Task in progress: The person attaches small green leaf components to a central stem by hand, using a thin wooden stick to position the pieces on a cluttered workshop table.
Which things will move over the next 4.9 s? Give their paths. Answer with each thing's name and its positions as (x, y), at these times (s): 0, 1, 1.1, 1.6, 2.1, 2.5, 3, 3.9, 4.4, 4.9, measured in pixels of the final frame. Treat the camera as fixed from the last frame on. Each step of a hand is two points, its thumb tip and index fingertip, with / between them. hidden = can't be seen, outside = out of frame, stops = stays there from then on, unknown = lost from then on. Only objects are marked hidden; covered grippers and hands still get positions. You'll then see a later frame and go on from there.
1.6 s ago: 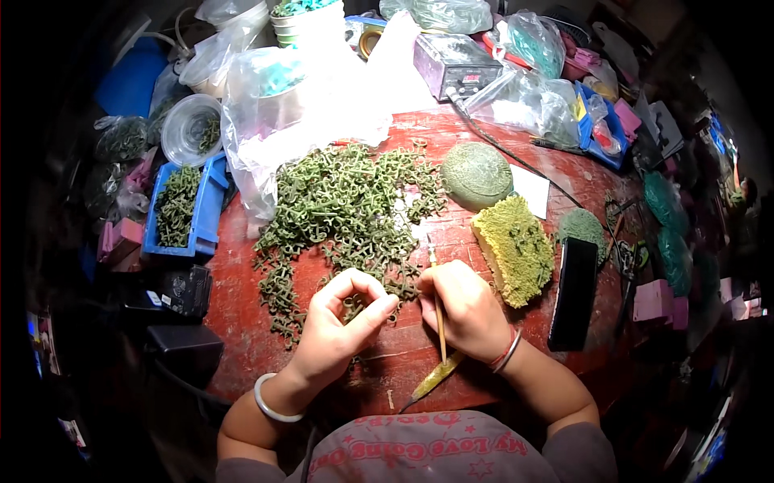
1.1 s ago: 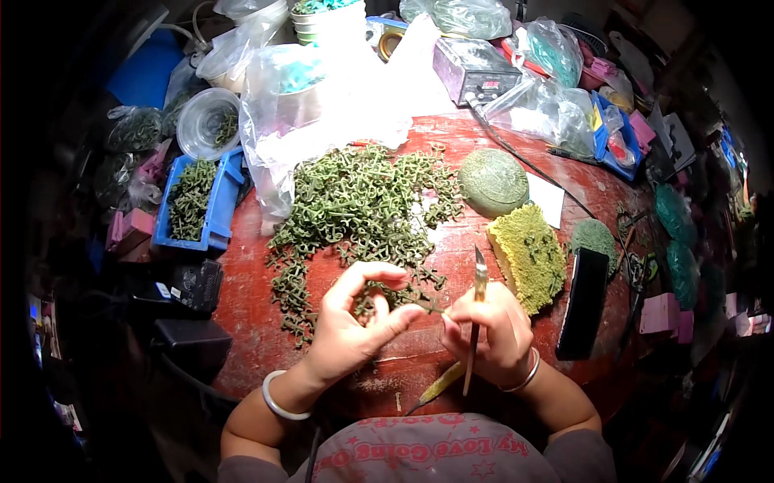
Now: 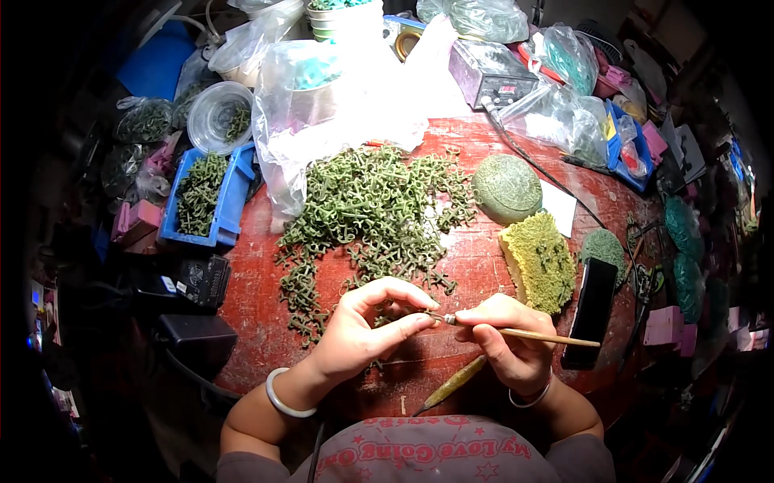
wooden-handled craft knife: (505, 331) (508, 329) (508, 331) (516, 342) (510, 343) (485, 341) (486, 332) (505, 332) (511, 347) (507, 355)
right hand: (475, 326)/(464, 311) (478, 327)/(466, 312) (478, 328)/(466, 313) (483, 331)/(474, 323) (475, 336)/(466, 327) (456, 329)/(456, 313) (456, 321)/(458, 311) (475, 318)/(463, 304) (465, 334)/(460, 322) (463, 342)/(453, 326)

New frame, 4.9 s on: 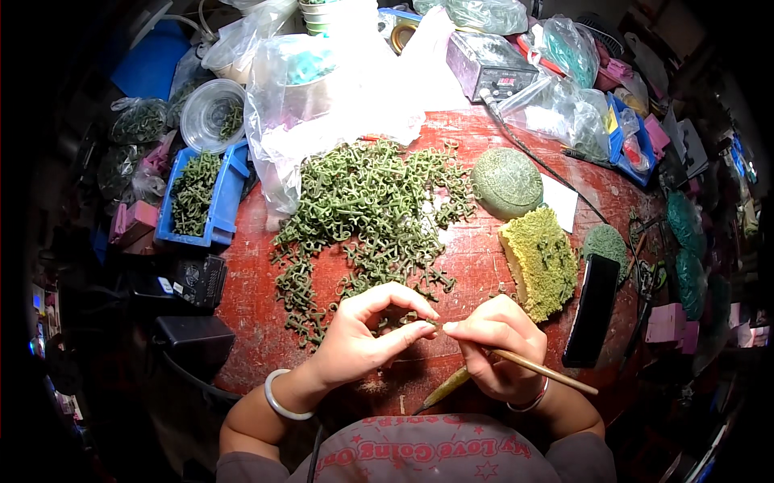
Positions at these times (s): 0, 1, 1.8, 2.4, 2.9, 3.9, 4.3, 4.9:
wooden-handled craft knife: (507, 355) (504, 357) (507, 356) (505, 360) (504, 362) (513, 348) (510, 333) (505, 310)
left hand: (424, 326)/(430, 314) (424, 329)/(426, 315) (424, 332)/(426, 316) (423, 332)/(426, 318) (423, 332)/(425, 316) (421, 330)/(421, 318) (418, 326)/(414, 309) (416, 325)/(415, 306)
right hand: (462, 341)/(451, 326) (461, 340)/(451, 326) (462, 337)/(455, 323) (461, 344)/(453, 329) (462, 346)/(453, 329) (464, 338)/(460, 324) (471, 336)/(460, 323) (479, 317)/(460, 309)

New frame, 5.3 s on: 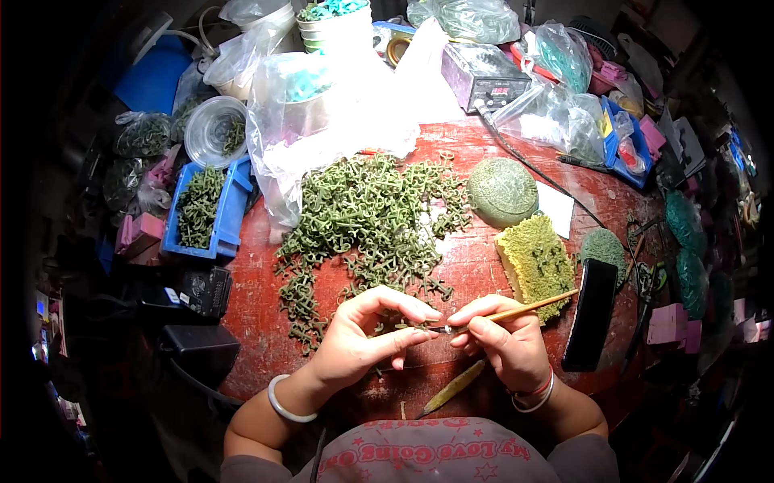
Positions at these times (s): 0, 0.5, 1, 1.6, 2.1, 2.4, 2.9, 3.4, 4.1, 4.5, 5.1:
wooden-handled craft knife: (498, 319) (493, 321) (502, 331) (502, 331) (500, 323) (498, 320) (495, 318) (495, 319) (507, 319) (502, 350) (503, 354)
right hand: (475, 323)/(455, 316) (470, 328)/(451, 325) (470, 335)/(454, 327) (470, 337)/(453, 328) (475, 332)/(456, 323) (474, 330)/(455, 323) (475, 324)/(454, 319) (476, 326)/(455, 321) (473, 331)/(456, 321) (463, 347)/(449, 334) (461, 349)/(446, 338)

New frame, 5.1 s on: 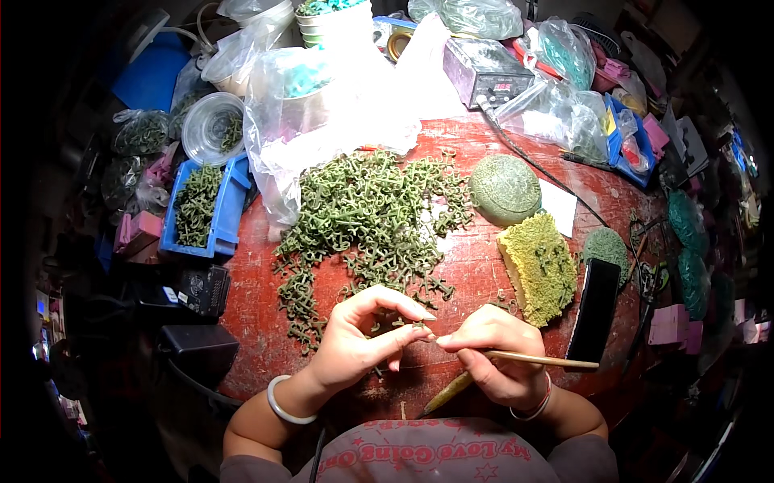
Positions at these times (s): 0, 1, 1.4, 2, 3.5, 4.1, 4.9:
wooden-handled craft knife: (504, 355) (507, 344) (511, 338) (509, 353) hidden (511, 347) (490, 351)
small green plastic sprig: (418, 325) (418, 325) (419, 326) (414, 333) (413, 335) (417, 334) (436, 328)
left hand: (417, 331)/(416, 313) (420, 330)/(424, 319) (423, 335)/(425, 321) (420, 338)/(429, 324) (420, 342)/(432, 329) (423, 340)/(433, 327) (433, 344)/(436, 322)
right hand: (461, 350)/(446, 339) (462, 342)/(454, 326) (466, 338)/(457, 323) (462, 349)/(451, 339) unknown

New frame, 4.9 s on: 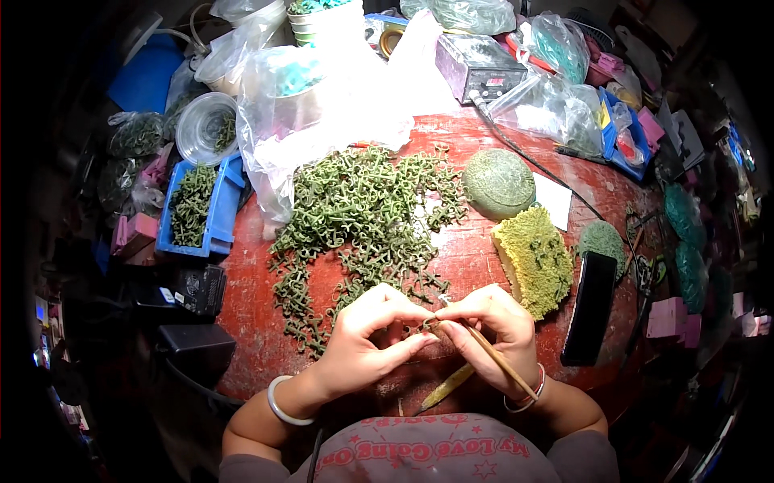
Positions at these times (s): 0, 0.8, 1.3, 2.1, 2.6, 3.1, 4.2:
wooden-handled craft knife: (486, 345) (513, 355) (496, 364) (468, 308) (473, 321) (502, 335) (493, 366)
small green plastic sprig: (431, 324) (414, 301) (413, 303) hidden hidden hidden hidden
small green plastic sprig: hidden hidden (441, 287) (446, 293) (437, 316) (430, 320) (427, 324)
left hand: (429, 340)/(431, 317) (416, 324)/(415, 292) (413, 324)/(412, 292) (401, 304)/(398, 302) (421, 330)/(417, 306) (418, 328)/(426, 314) (414, 328)/(420, 315)
right hand: (447, 327)/(444, 313) (472, 341)/(461, 324) (464, 336)/(451, 328) (458, 304)/(456, 287) (454, 320)/(456, 312) (465, 349)/(459, 322) (450, 346)/(447, 335)

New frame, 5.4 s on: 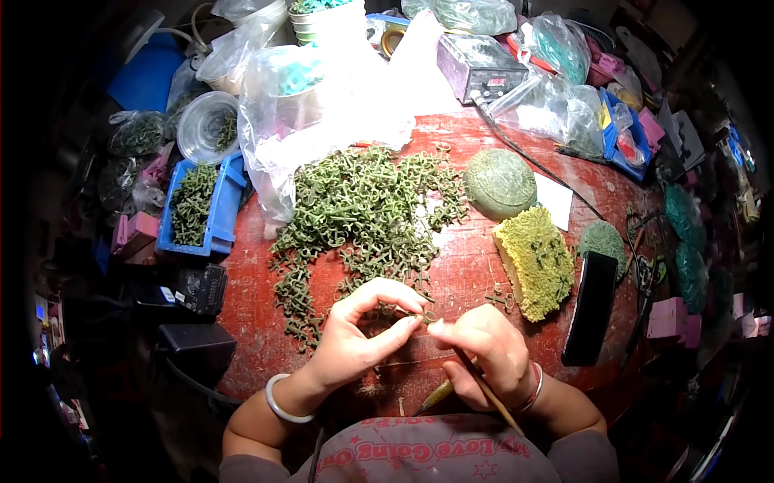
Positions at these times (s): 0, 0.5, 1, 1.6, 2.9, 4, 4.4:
wooden-handled craft knife: (472, 369) (474, 379) (474, 381) (479, 376) (485, 339) (501, 354) (503, 354)
right hand: (446, 359)/(438, 325) (446, 359)/(430, 337) (444, 363)/(429, 339) (449, 360)/(431, 338) (447, 332)/(449, 319) (465, 344)/(450, 329) (467, 344)/(452, 329)

